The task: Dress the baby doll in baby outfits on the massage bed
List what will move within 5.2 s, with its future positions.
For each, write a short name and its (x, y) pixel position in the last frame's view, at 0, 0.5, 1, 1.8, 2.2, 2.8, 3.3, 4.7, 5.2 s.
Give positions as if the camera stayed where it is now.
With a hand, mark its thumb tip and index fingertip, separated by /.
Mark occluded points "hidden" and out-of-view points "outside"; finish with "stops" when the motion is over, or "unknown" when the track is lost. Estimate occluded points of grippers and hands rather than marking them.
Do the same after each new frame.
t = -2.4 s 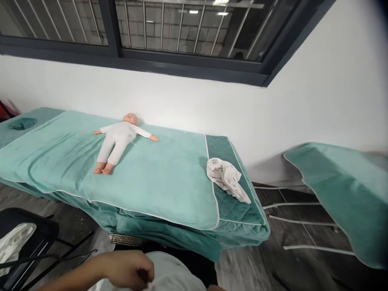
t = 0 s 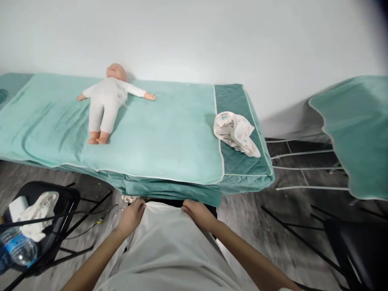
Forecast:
white printed baby shirt: (235, 131) (235, 131) (235, 131) (225, 125) (216, 124) (209, 125) (202, 127) (203, 133) (198, 134)
white printed baby pants: hidden hidden hidden hidden (251, 98) (231, 130) (220, 133) (249, 116) (249, 116)
left hand: (145, 205)/(146, 207) (144, 197)/(148, 191) unknown
right hand: (182, 205)/(184, 210) (191, 195)/(188, 189) (218, 229)/(224, 235) (236, 124)/(233, 118) (223, 101)/(217, 98) (200, 137)/(200, 126) (208, 145)/(208, 132) unknown

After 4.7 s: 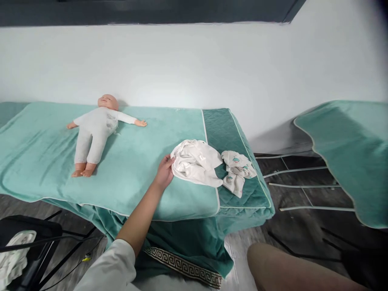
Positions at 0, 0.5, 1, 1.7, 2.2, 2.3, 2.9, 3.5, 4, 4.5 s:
white printed baby shirt: (195, 162) (189, 164) (160, 167) (165, 146) (165, 162) (165, 160) (163, 157) (163, 150) stops
left hand: (176, 159)/(174, 156) (172, 158)/(173, 153) (166, 148)/(167, 148) (127, 133)/(133, 125) (137, 143)/(134, 142) (136, 143)/(134, 138) (152, 144)/(153, 134) (158, 142)/(155, 131) (161, 137)/(156, 129) (160, 141)/(154, 133)

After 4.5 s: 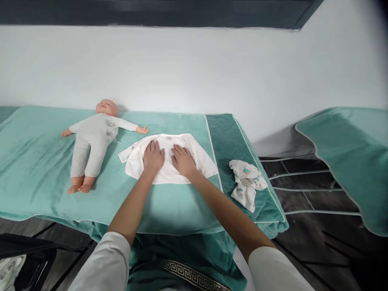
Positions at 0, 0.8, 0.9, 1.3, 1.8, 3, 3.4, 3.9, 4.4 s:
left hand: (163, 148)/(157, 140) (162, 183)/(161, 183) (161, 182)/(161, 182) stops
right hand: (174, 155)/(171, 149) (205, 162)/(203, 165) (213, 155)/(211, 154) (188, 165)/(189, 161) (184, 168)/(186, 161) (220, 145)/(224, 143) (204, 153)/(205, 146) (170, 157)/(171, 156) (207, 152)/(210, 148)

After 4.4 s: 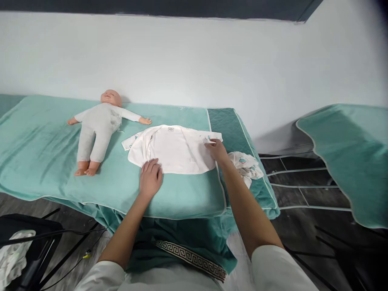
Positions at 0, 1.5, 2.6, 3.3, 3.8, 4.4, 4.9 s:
baby doll: (101, 122) (116, 125) (178, 142) (182, 144) (180, 142) (178, 145) (182, 141)
white printed baby shirt: (172, 150) (157, 151) stops
left hand: (160, 170)/(162, 167) (106, 124)/(112, 128) (160, 139)/(162, 143) (139, 138)/(140, 137) (142, 135)/(143, 138) stops
right hand: (207, 143)/(209, 140) (120, 102)/(126, 106) (152, 130)/(155, 124) (150, 135)/(154, 133) (150, 135)/(155, 132) (173, 122)/(171, 121) (196, 130)/(197, 128)

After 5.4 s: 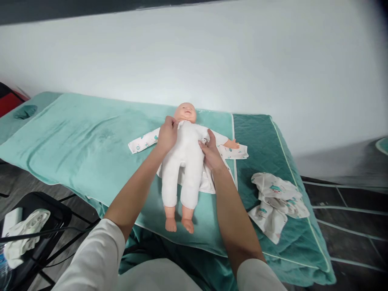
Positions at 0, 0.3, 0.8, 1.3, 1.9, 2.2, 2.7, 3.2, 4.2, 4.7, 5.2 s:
baby doll: (188, 149) (183, 149) (183, 149) (183, 149) (175, 144) (173, 144) (173, 145) (171, 145) (171, 146) (177, 153) (177, 153)
white printed baby shirt: (165, 150) (170, 142) (173, 150) (170, 155) (195, 169) (201, 166) (205, 162) (210, 158) (194, 149) (186, 145) (175, 149)
left hand: (176, 123)/(175, 125) (194, 148)/(193, 151) (164, 174)/(163, 182) (183, 136)/(183, 129) (211, 140)/(216, 139) (206, 133)/(211, 131) (198, 134)/(205, 133) (199, 134)/(200, 135) (201, 136)/(207, 135) (170, 129)/(175, 128) (151, 177)/(154, 165)

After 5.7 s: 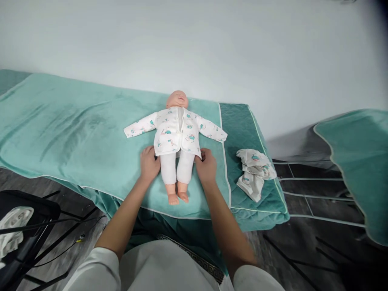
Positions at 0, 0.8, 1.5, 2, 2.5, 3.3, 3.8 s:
baby doll: (177, 136) (177, 136) (177, 136) (178, 137) (183, 128) stops
white printed baby shirt: (177, 133) (177, 135) (178, 135) (178, 135) (183, 127) stops
left hand: (158, 153)/(160, 152) (138, 140)/(130, 129) (125, 130)/(127, 121) (155, 134)/(157, 139) (168, 116)/(171, 121) (153, 122)/(152, 121) (158, 151)/(161, 150)
right hand: (197, 154)/(198, 151) (208, 157)/(211, 142) (228, 136)/(229, 127) (203, 132)/(201, 134) (199, 123)/(198, 123) (231, 134)/(231, 132) (202, 166)/(202, 157)

